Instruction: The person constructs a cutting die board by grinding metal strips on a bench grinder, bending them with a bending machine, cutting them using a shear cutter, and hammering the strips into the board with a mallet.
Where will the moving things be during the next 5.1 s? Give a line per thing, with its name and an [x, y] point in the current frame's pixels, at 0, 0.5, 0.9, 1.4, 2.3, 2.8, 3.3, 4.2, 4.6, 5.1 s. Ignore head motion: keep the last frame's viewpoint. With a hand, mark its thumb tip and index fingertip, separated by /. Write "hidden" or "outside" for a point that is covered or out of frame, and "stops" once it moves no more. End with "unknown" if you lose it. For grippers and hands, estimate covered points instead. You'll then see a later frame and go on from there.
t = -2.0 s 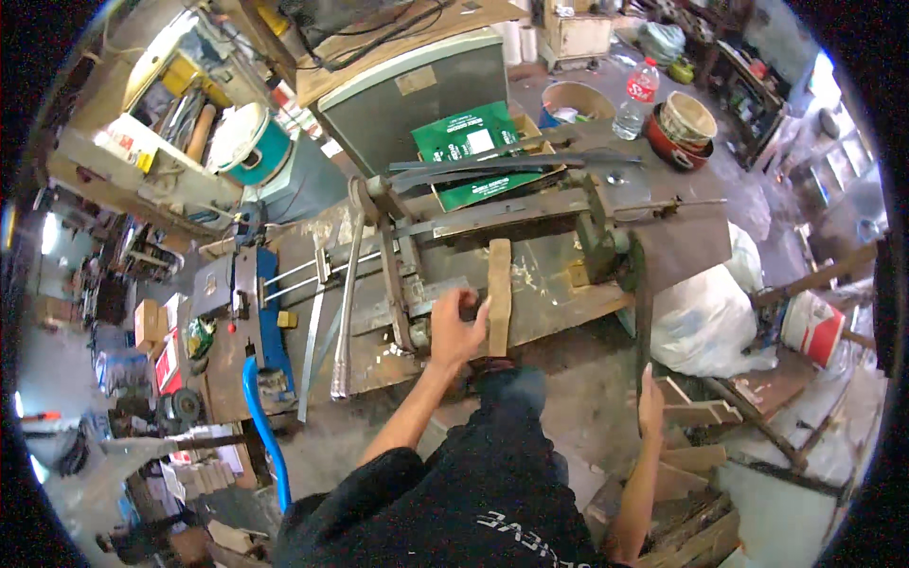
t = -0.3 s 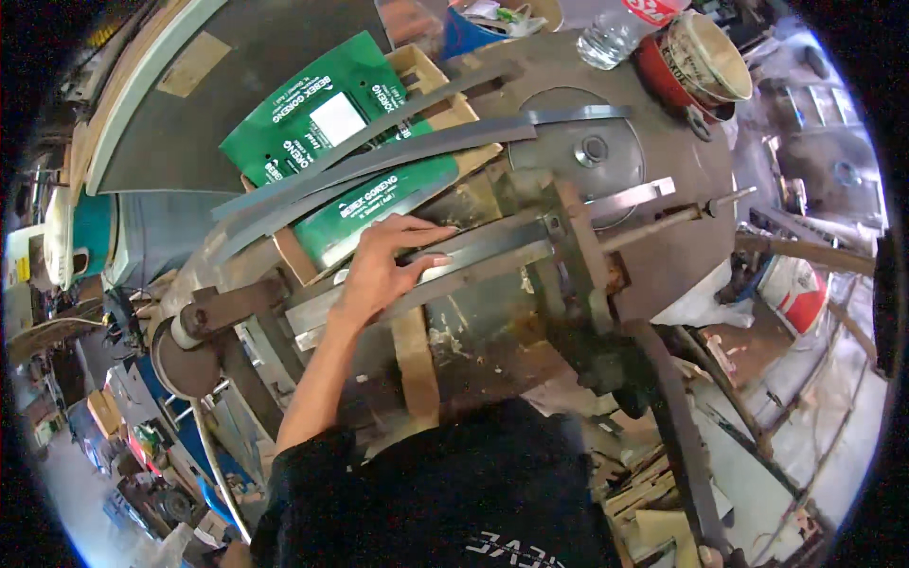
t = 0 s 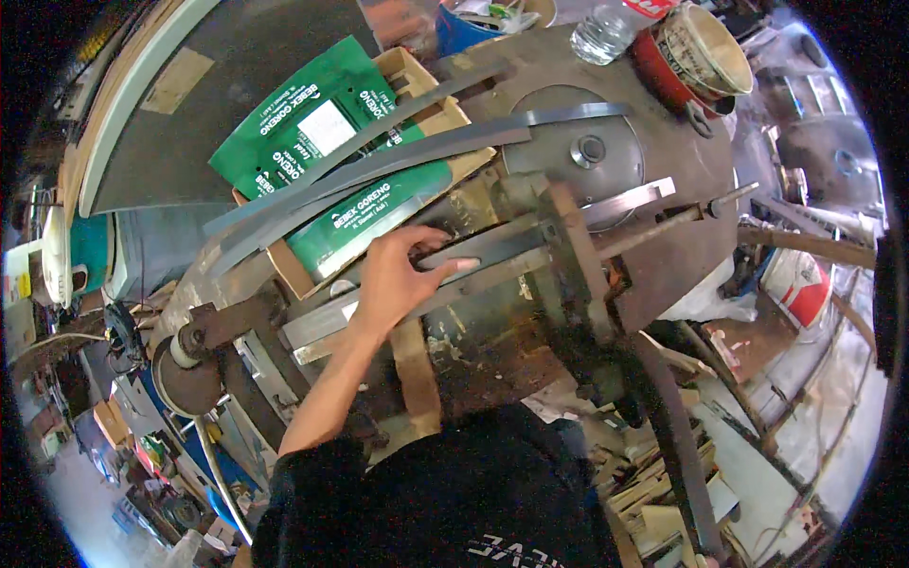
long steel rule strip: [490, 246] [417, 229] [424, 119] [664, 567] outside outside outside outside outside [367, 562]
shear cutter's long iron lever: [673, 426] [670, 431] [623, 406] [613, 486] stops
left hand: [458, 255]/[440, 241] [275, 228]/[263, 232] [164, 146]/[139, 164] [675, 562]/outside outside outside outside stops
right hand: [725, 546]/[742, 544] [699, 553]/[710, 547] [624, 477]/[627, 474] [575, 552]/[609, 540] outside outside outside outside outside outside

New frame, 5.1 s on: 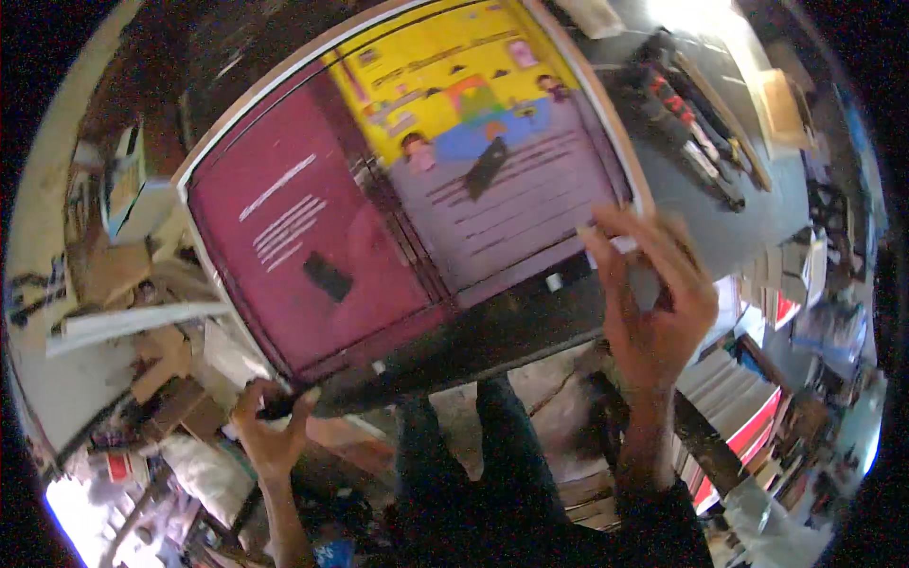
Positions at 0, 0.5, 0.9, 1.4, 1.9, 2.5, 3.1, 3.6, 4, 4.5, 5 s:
long steel rule strip: [426, 334] [360, 374] [359, 378] [368, 379] [237, 477] [195, 563] outside outside outside outside outside
shear cutter's long iron lever: [211, 567] [211, 567] [211, 567] [211, 567] [211, 567] [211, 567] [211, 567] [229, 558] outside outside outside
left hand: [306, 391]/[280, 398] [326, 383]/[295, 389] [332, 379]/[303, 389] [341, 377]/[308, 381] [234, 494]/[194, 485] outside outside outside outside outside outside
right hand: [594, 234]/[595, 206] [508, 244]/[496, 216] [411, 384]/[398, 360] [418, 406]/[399, 382] outside/[317, 546] [149, 548]/[156, 551] outside [213, 543]/[214, 531] outside outside outside

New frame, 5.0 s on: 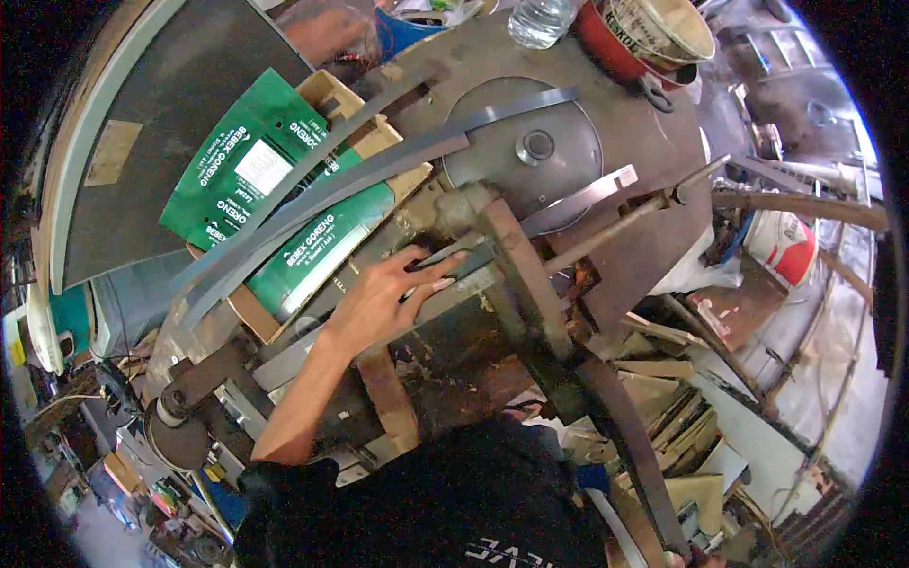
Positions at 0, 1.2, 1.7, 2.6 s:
long steel rule strip: [462, 266] [414, 279] [446, 333] hidden
shear cutter's long iron lever: [635, 452] [584, 419] [600, 437] hidden
short steel strip piece: hidden [597, 203] [653, 209] outside
left hand: [438, 286]/[461, 257] [420, 277]/[435, 247] [422, 249]/[435, 210] outside
right hand: [674, 559]/[684, 544] [591, 445]/[593, 436] [572, 216]/[628, 197] outside

